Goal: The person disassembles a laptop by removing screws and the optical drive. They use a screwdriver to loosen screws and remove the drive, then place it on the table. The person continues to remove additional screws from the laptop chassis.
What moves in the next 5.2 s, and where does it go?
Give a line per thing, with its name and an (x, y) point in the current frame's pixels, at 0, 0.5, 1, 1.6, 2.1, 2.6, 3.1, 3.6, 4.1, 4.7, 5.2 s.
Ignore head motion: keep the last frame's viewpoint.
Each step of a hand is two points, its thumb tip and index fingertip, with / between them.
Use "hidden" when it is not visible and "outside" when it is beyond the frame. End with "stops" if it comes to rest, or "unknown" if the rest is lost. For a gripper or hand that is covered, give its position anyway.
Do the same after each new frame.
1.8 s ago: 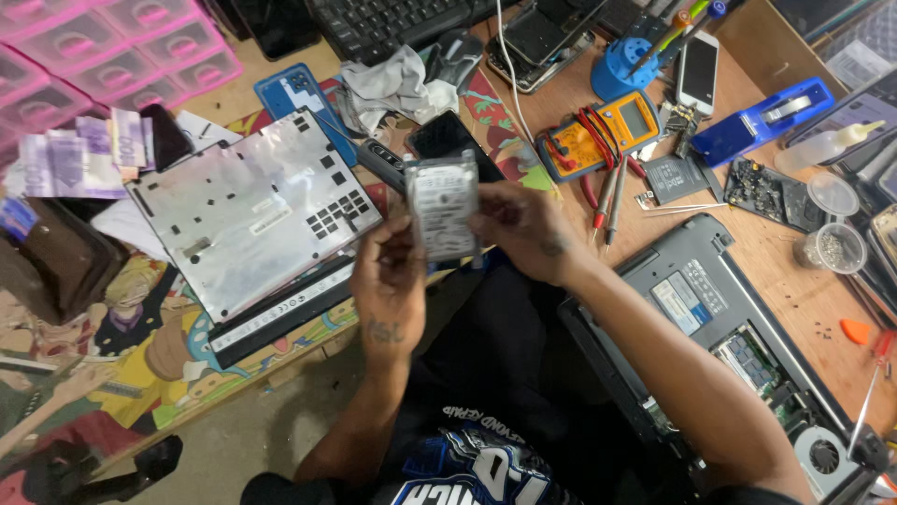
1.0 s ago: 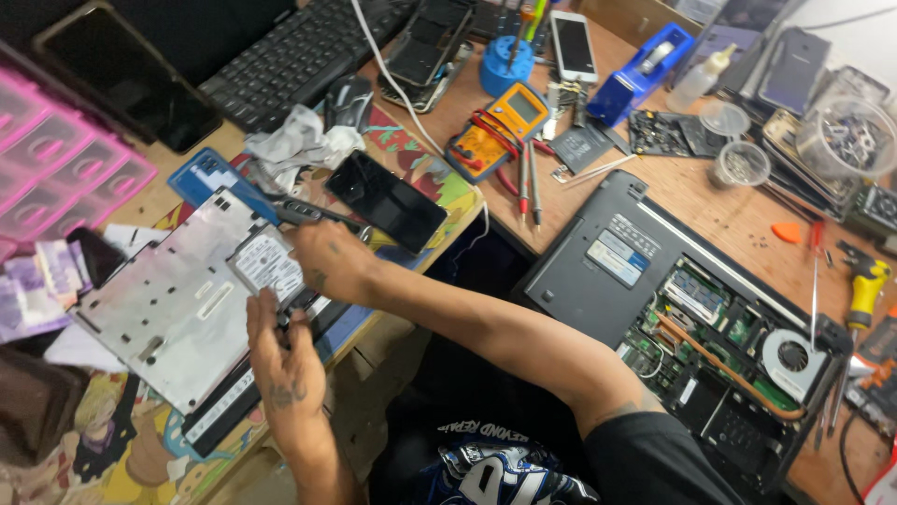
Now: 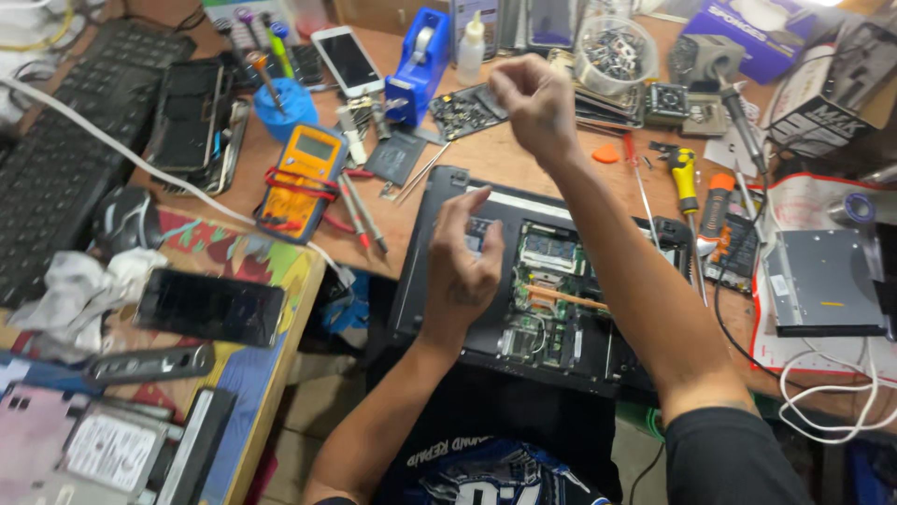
red-handled screwdriver: (639, 182) (639, 182) (639, 182) (639, 182) (639, 182) (639, 182) (639, 182) (683, 191) (705, 171) (743, 180) (760, 192)
left hand: (491, 226)/(482, 191) (535, 133)/(532, 105) (530, 126)/(525, 101) (549, 156)/(548, 132) (553, 283)/(561, 276) (534, 282)/(539, 276) (558, 283)/(564, 280) (646, 255)/(650, 246) (645, 234)/(651, 237) (655, 268)/(666, 274) (643, 272)/(657, 272)
right hand: (492, 75)/(492, 74) outside outside (573, 79)/(576, 60) (665, 274)/(666, 258) (683, 257)/(692, 245) (668, 237)/(675, 235) (705, 250)/(711, 238) (720, 264)/(725, 250) (725, 276)/(723, 251) (738, 283)/(738, 252)

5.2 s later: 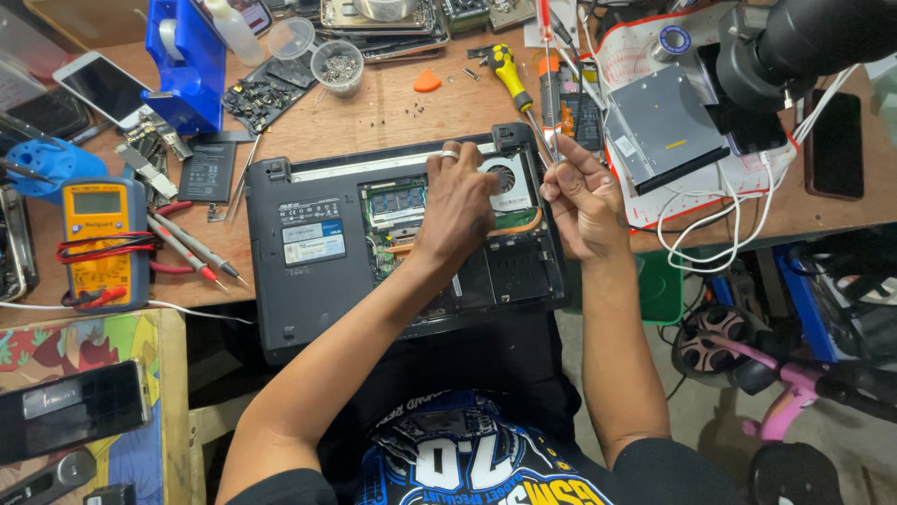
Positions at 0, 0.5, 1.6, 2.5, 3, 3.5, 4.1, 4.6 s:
red-handled screwdriver: (549, 73) (571, 86) (562, 126) (565, 130) (561, 129) (547, 129) (542, 144) (543, 162)
left hand: (482, 197)/(496, 190) (458, 168)/(477, 151) (389, 258)/(387, 253) (354, 223)/(358, 238) (305, 171)/(306, 142) (266, 217)/(263, 213) (360, 236)/(361, 238) (332, 241)/(332, 237)
right hand: (564, 171)/(557, 140) (554, 182)/(551, 165) (508, 206)/(508, 203) (506, 214)/(505, 209) (500, 216)/(499, 210) (497, 206)/(490, 198) (490, 210)/(485, 196) (485, 228)/(496, 199)

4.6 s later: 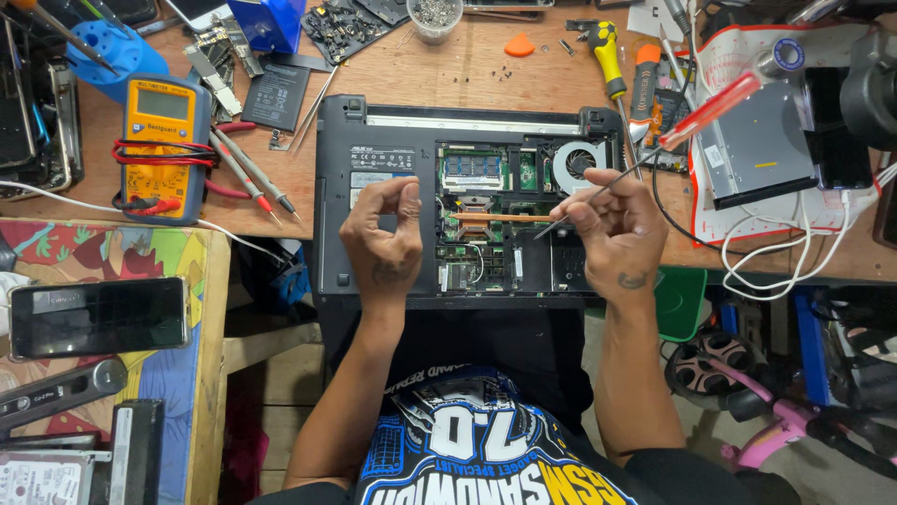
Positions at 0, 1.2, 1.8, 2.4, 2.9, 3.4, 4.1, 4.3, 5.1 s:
red-handled screwdriver: (653, 151) (522, 157) (379, 111) (335, 139) (328, 146) (303, 143) (306, 145) (291, 145) (317, 149)
left hand: (414, 185)/(412, 181) (362, 198)/(363, 183) (304, 205)/(288, 177) (306, 204)/(300, 173) (336, 179)/(332, 170) (330, 176)/(329, 169) (318, 176)/(324, 162) (320, 177)/(323, 163) (322, 173)/(322, 174)
right hand: (574, 206)/(590, 180) (471, 188)/(489, 161) (366, 140)/(370, 115) (326, 166)/(321, 137) (313, 172)/(305, 158) (265, 160)/(251, 92) (275, 155)/(261, 120) (268, 145)/(242, 91) (291, 177)/(309, 157)

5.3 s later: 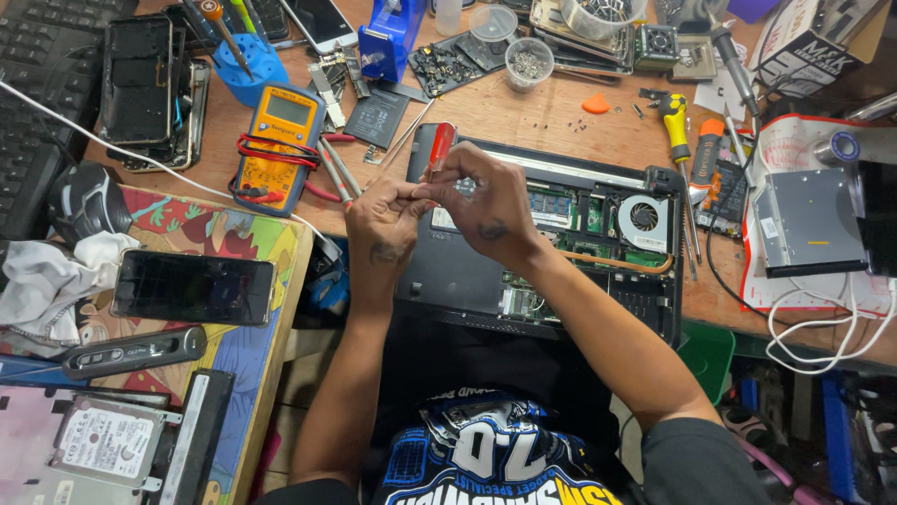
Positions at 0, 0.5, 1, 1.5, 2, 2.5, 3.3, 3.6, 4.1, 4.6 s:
left hand: (432, 195)/(428, 189) (422, 198)/(424, 193) (425, 201)/(425, 191) (427, 198)/(416, 203) (429, 199)/(422, 197) (424, 194)/(424, 193) (430, 196)/(421, 197) (430, 198)/(423, 192) (428, 199)/(416, 201) (428, 197)/(418, 200)
right hand: (420, 190)/(440, 179) (412, 199)/(427, 189) (417, 193)/(431, 187) (424, 190)/(416, 179) (417, 196)/(419, 186) (420, 188)/(415, 166) (424, 182)/(419, 165) (418, 183)/(430, 179) (421, 187)/(415, 176) (415, 183)/(430, 180)

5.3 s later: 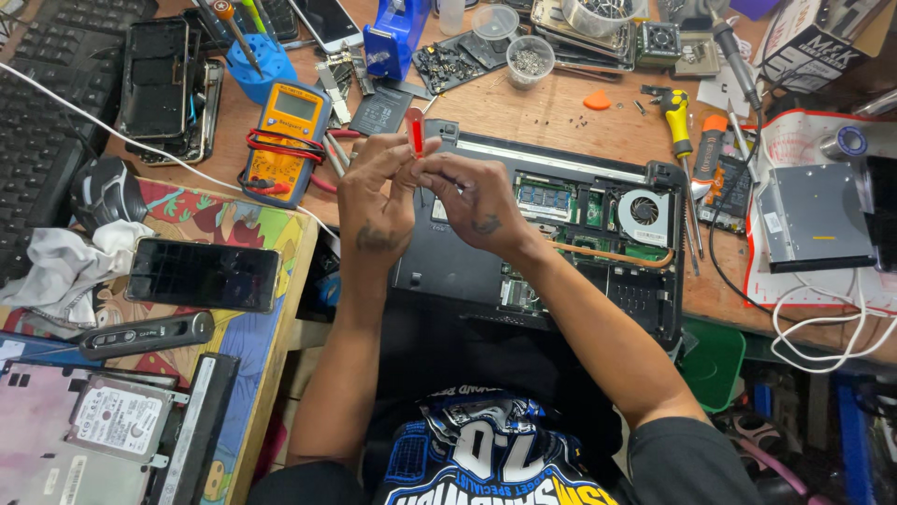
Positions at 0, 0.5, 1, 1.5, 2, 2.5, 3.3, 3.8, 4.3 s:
red-handled screwdriver: (419, 154) (425, 156) (415, 152) (425, 149) (434, 136) (449, 123) (681, 59) (666, 68) (609, 78)
left hand: (424, 158)/(432, 139) (435, 158)/(428, 149) (444, 154)/(407, 160) (426, 159)/(422, 147) (414, 162)/(408, 158) (428, 203)/(421, 187) (494, 109)/(503, 110) (478, 82)/(483, 72) (412, 210)/(398, 198)
right hand: (421, 178)/(416, 167) (417, 178)/(428, 171) (421, 181)/(418, 171) (422, 177)/(417, 167) (427, 173)/(419, 154) (435, 162)/(431, 141) (605, 93)/(616, 73) (593, 103)/(602, 84) (546, 122)/(554, 102)

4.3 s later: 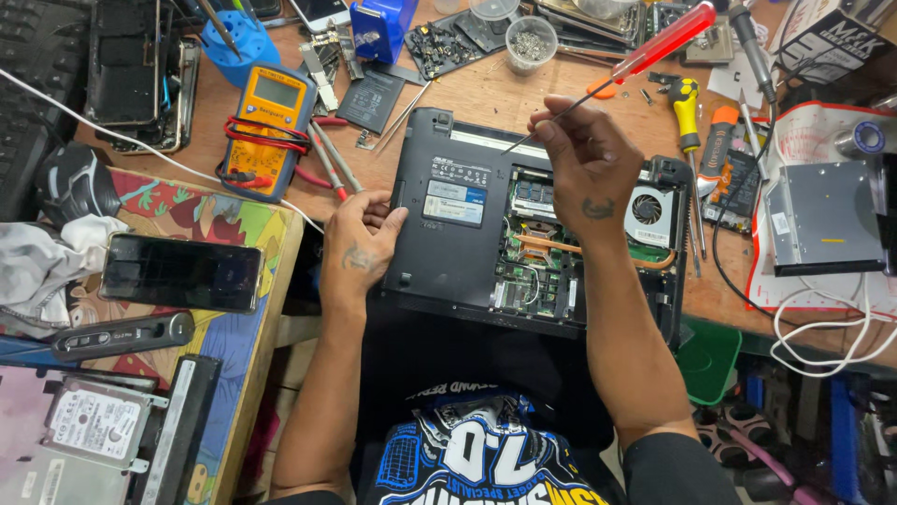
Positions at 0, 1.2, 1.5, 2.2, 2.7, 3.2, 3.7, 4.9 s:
red-handled screwdriver: (610, 81) (544, 204) (543, 214) (543, 219) (519, 227) (534, 231) (538, 228) (530, 216)
left hand: (402, 213)/(388, 199) (487, 202)/(506, 183) (510, 211)/(551, 174) (571, 223)/(540, 210) (543, 226)/(541, 218) (521, 234)/(542, 226) (541, 233)/(539, 226) (537, 226)/(525, 223)
right hand: (542, 126)/(551, 105) (516, 230)/(528, 220) (514, 236)/(531, 230) (538, 244)/(523, 231) (523, 246)/(526, 236) (524, 252)/(520, 239) (523, 243)/(524, 233) (514, 242)/(518, 227)

